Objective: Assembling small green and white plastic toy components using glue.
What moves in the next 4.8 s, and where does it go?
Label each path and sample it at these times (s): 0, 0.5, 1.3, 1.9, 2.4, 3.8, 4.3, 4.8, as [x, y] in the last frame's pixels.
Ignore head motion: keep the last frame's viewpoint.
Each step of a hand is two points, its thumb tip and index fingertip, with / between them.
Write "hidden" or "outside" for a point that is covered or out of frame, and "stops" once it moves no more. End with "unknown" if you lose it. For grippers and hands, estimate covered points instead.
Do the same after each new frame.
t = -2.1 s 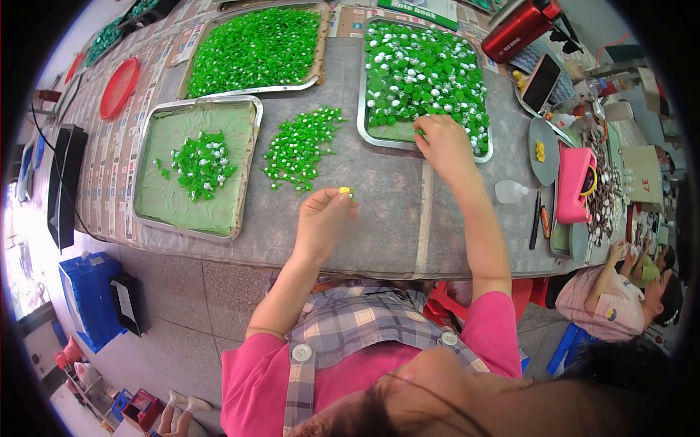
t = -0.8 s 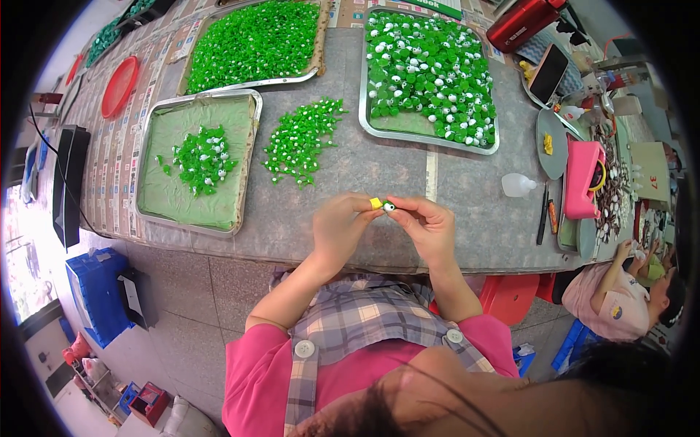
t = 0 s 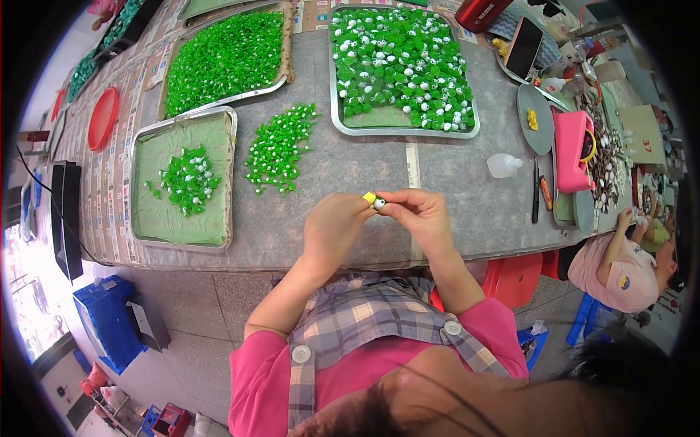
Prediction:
bunch of small green toy parts: [299, 117] [299, 117] [286, 124] [340, 172] stops
left hand: [374, 211]/[371, 202] [364, 211]/[360, 204] [210, 181]/[188, 175] [293, 179]/[279, 163] [318, 186]/[307, 166] [339, 194]/[345, 185] [317, 185]/[322, 173] [322, 182]/[326, 173]
right hand: [386, 204]/[380, 193] [381, 206]/[374, 196] [273, 128]/[281, 101] [383, 191]/[377, 166] [357, 155]/[358, 153] [435, 191]/[441, 184] [484, 160]/[511, 152] [478, 161]/[493, 153]

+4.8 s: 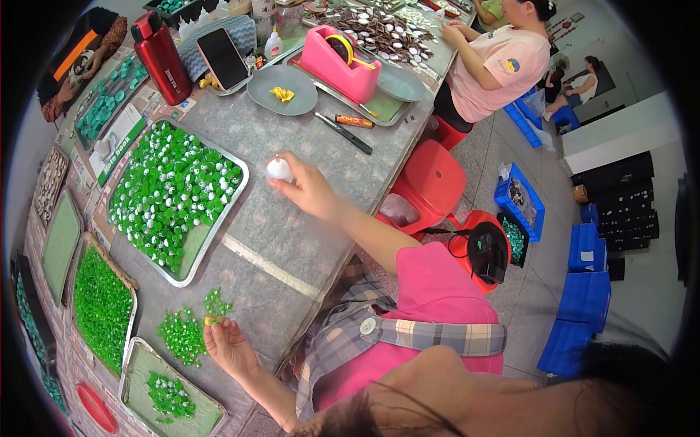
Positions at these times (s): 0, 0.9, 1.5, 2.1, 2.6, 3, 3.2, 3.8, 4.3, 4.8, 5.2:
translucent white glue bottle: [279, 170] [264, 259] [256, 288] [257, 288] [253, 288] [254, 288] [259, 285] [267, 273] [281, 166] [276, 173] [276, 173]
left hand: [213, 328]/[209, 319] [229, 313]/[228, 310] [229, 315]/[230, 310] unknown
right hand: [272, 186]/[277, 164] [267, 275]/[266, 243] [259, 302]/[257, 267] [258, 300]/[256, 268] [258, 302]/[259, 262] [260, 301]/[261, 260] [264, 296]/[264, 258] [271, 278]/[271, 247] [279, 170]/[277, 146] [201, 200]/[193, 191] [189, 237]/[184, 235]

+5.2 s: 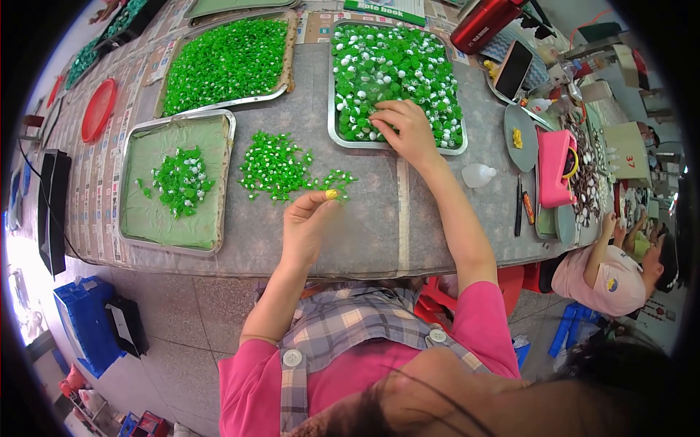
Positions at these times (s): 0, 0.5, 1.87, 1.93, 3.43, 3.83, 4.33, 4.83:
small green toy part: [340, 199] [339, 197] [362, 206] [362, 206] [369, 200] [362, 206] hidden hidden
round green and white toy part: hidden [362, 124] [373, 207] [372, 207] [374, 199] [367, 206] hidden hidden
left hand: [331, 201]/[332, 195] [331, 199]/[332, 193] [353, 206]/[355, 201] [355, 207]/[357, 202] [365, 212]/[362, 202] [358, 218]/[353, 208] [199, 182]/[188, 179] [331, 171]/[327, 166]
right hand: [381, 122]/[379, 116] [369, 126]/[367, 117] [377, 213]/[374, 196] [377, 214]/[374, 197] [382, 199]/[377, 188] [374, 205]/[371, 197] [426, 188]/[425, 175] [505, 197]/[504, 187]

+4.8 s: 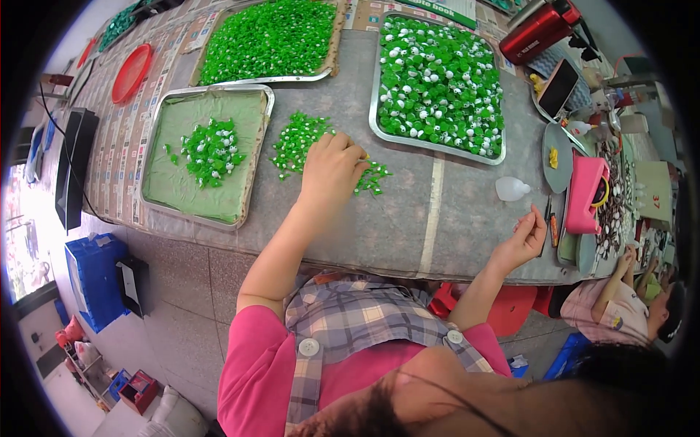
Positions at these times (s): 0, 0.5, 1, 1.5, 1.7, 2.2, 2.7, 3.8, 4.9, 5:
translucent white glue bottle: [511, 189] [510, 188] [426, 208] [414, 213] [429, 211] [466, 215] [456, 222] [457, 218] [506, 189] [507, 188]
small green toy part: hidden hidden [394, 197] [387, 196] [387, 200] [383, 201] [386, 201] hidden [377, 193] [377, 191]
left hand: [364, 162]/[361, 157] [343, 155]/[338, 151] [388, 190]/[388, 189] [381, 195]/[384, 190] [379, 195]/[383, 192] stops
right hand: [532, 214]/[533, 205] [501, 190]/[516, 180] [418, 218]/[416, 195] [405, 221]/[407, 198] [419, 223]/[423, 196] [461, 227]/[475, 205] [452, 234]/[465, 211] [454, 229]/[467, 209] [501, 191]/[515, 185] [502, 187]/[514, 178]

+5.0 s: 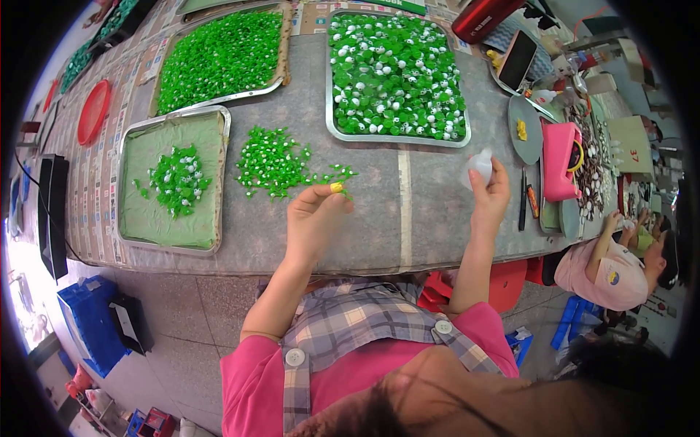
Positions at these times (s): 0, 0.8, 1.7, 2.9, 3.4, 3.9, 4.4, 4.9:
translucent white glue bottle: [479, 169] [472, 172] [472, 172] [472, 172] [472, 172] [472, 172] [472, 172] [462, 180]
small green toy part: [346, 193] [335, 192] [362, 199] [370, 206] [322, 200] hidden hidden hidden
round green and white toy part: hidden [383, 109] [367, 203] [375, 206] [327, 202] hidden hidden hidden
small green toy part: hidden hidden hidden hidden hidden [360, 175] [356, 189] [351, 205]
left hand: [340, 195]/[340, 189] [326, 193]/[327, 188] [355, 202]/[356, 197] [366, 213]/[364, 203] [319, 210]/[315, 200] [269, 187]/[257, 171] [346, 205]/[348, 195] [343, 202]/[345, 197]
right hand: [473, 169]/[485, 158] [384, 115]/[397, 109] [373, 205]/[369, 192] [382, 204]/[376, 195] [364, 197]/[360, 188] [368, 179]/[373, 175] [426, 196]/[433, 193] [450, 182]/[459, 165]

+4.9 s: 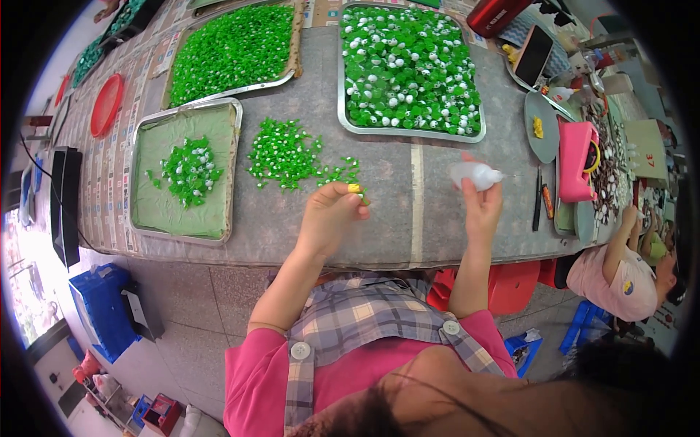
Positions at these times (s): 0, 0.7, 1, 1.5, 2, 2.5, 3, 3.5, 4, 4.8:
translucent white glue bottle: [476, 176] [435, 214] [435, 213] [438, 210] [442, 212] [438, 216] [491, 170] stops
round green and white toy part: hidden hidden hidden hidden hidden hidden hidden hidden [405, 116] [379, 196]
right hand: [463, 178]/[473, 161] [433, 225]/[447, 202] [429, 220]/[446, 200] [435, 219]/[451, 197] [440, 224]/[453, 199] [439, 227]/[451, 202] [486, 173]/[499, 165] [491, 157]/[505, 149] [416, 125]/[410, 116] [384, 202]/[382, 187]

